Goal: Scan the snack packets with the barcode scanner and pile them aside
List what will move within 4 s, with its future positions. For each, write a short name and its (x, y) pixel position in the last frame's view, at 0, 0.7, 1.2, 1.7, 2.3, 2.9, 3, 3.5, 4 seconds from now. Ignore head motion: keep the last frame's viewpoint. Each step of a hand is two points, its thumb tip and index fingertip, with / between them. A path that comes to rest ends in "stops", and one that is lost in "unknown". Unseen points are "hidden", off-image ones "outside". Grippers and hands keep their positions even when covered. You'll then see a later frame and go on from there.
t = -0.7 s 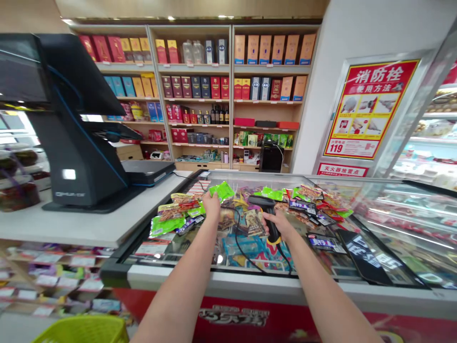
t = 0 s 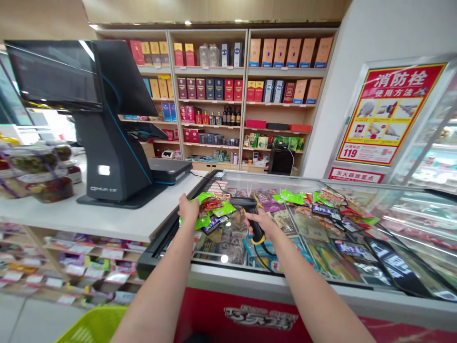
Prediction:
black and yellow barcode scanner: (251, 215) (325, 212) (360, 227) (313, 216) (318, 220) (298, 217) (288, 215) (249, 219) (252, 220)
purple and black snack packet: (353, 251) (344, 239) (338, 232) (276, 196) (285, 195) (260, 193) (249, 192) (194, 206) (200, 211)
left hand: (195, 198)/(185, 194) (301, 212)/(299, 209) (336, 240)/(333, 235) (265, 194)/(262, 191) (272, 193)/(271, 192) (253, 195)/(251, 190) (238, 194)/(236, 189) (184, 203)/(181, 200) (192, 206)/(190, 202)
right hand: (243, 215)/(242, 213) (318, 211)/(314, 210) (355, 224)/(348, 220) (306, 213)/(307, 215) (308, 219)/(311, 222) (291, 215)/(290, 215) (281, 213)/(279, 214) (241, 218)/(241, 217) (244, 219)/(245, 218)

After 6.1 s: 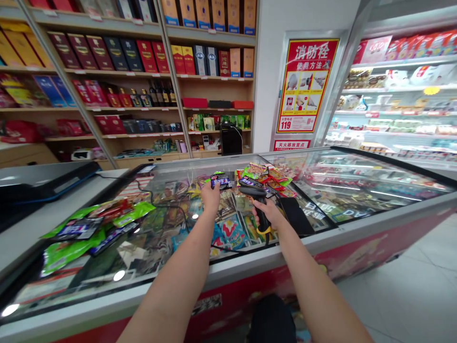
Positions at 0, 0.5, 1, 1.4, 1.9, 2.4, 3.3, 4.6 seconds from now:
black and yellow barcode scanner: (258, 204) (259, 205) (226, 201) (172, 211) (136, 223) (183, 206) (266, 197) (264, 201)
purple and black snack packet: (221, 181) (225, 182) (179, 184) (88, 200) (85, 219) (80, 215) stops
left hand: (217, 183)/(217, 184) (219, 185)/(220, 185) (175, 189)/(176, 187) (85, 207)/(88, 206) (87, 220)/(61, 217) (145, 194)/(141, 186) (250, 185)/(241, 179) unknown
right hand: (251, 202)/(253, 204) (251, 203)/(253, 205) (217, 200)/(219, 201) (158, 211)/(165, 211) (116, 227)/(136, 223) (170, 207)/(179, 206) (260, 193)/(260, 193) (256, 200)/(256, 199)

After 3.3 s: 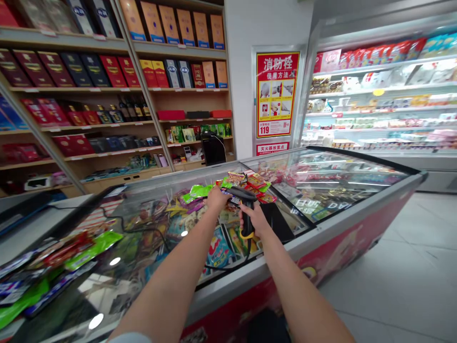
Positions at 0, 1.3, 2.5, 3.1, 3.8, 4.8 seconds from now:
black and yellow barcode scanner: (246, 208) (243, 213) (238, 214) (233, 212) (117, 260) (141, 255)
purple and black snack packet: (228, 194) hidden (200, 198) (195, 199) (66, 248) (9, 278)
right hand: (239, 205)/(239, 205) (234, 213)/(236, 211) (230, 213)/(233, 213) (223, 211)/(227, 213) (96, 266)/(112, 261) (119, 259)/(134, 255)

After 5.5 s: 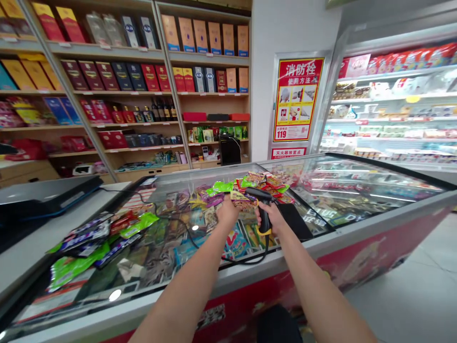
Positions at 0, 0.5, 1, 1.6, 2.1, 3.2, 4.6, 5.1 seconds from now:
black and yellow barcode scanner: (263, 207) (262, 209) (260, 213) (260, 213) (260, 213) (164, 226) (267, 197) (267, 193)
brown snack packet with yellow label: (239, 199) (222, 187) (225, 187) (223, 190) (224, 190) (102, 215) (97, 222) (97, 222)
left hand: (239, 208)/(231, 201) (220, 193)/(216, 190) (223, 194)/(218, 189) (222, 195)/(216, 191) (223, 195)/(218, 190) (109, 216)/(101, 215) (249, 180)/(241, 179) (252, 180)/(247, 178)
right hand: (256, 203)/(255, 204) (255, 207)/(258, 211) (252, 211)/(255, 213) (252, 212)/(254, 213) (252, 212)/(254, 214) (152, 225)/(158, 225) (262, 194)/(262, 196) (261, 195)/(262, 195)

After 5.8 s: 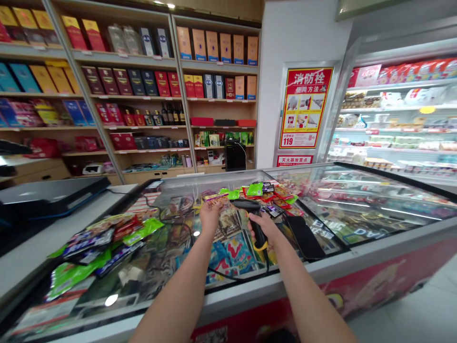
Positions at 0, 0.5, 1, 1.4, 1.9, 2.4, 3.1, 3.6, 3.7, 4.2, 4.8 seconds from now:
black and yellow barcode scanner: (253, 217) (254, 220) (255, 222) (250, 222) (201, 230) (135, 252) (221, 210) (250, 206) (247, 207) (248, 209) (246, 218)
brown snack packet with yellow label: (216, 201) (219, 199) (219, 199) (216, 201) (127, 216) (99, 232) (92, 236) stops
green snack packet: (232, 194) (232, 194) (232, 194) (232, 194) (232, 194) (232, 194) (232, 194) (228, 194) (226, 193) (223, 195) (219, 198)
left hand: (218, 203)/(218, 203) (221, 202)/(221, 203) (222, 202)/(223, 203) (218, 204)/(219, 205) (135, 221)/(135, 219) (94, 239)/(66, 235) (203, 208)/(198, 200) (227, 192)/(218, 192) (229, 193)/(221, 190) unknown
right hand: (247, 214)/(247, 217) (247, 220)/(251, 221) (247, 220)/(251, 222) (243, 220)/(245, 220) (192, 227)/(195, 230) (115, 255)/(131, 254) (211, 206)/(215, 214) (242, 207)/(245, 212) (240, 208)/(244, 212) (241, 211)/(241, 211) (240, 220)/(242, 218)

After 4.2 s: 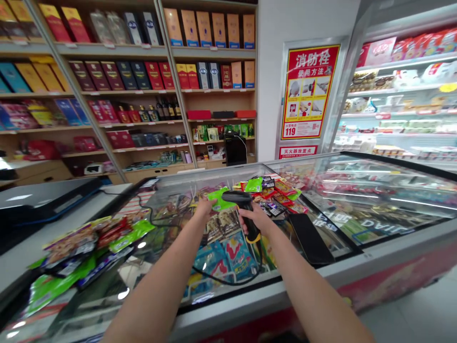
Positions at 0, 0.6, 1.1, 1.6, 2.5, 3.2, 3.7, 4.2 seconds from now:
black and yellow barcode scanner: (244, 209) (243, 218) (244, 217) (243, 218) (128, 265) (118, 277) (222, 214) (272, 202)
green snack packet: (220, 193) (215, 196) (218, 197) (218, 198) (92, 250) (47, 310) stops
right hand: (236, 211)/(237, 210) (235, 221)/(239, 218) (235, 221)/(241, 219) (235, 222)/(240, 220) (104, 274)/(120, 266) (83, 290)/(113, 276) (208, 216)/(215, 215) (265, 198)/(266, 198)

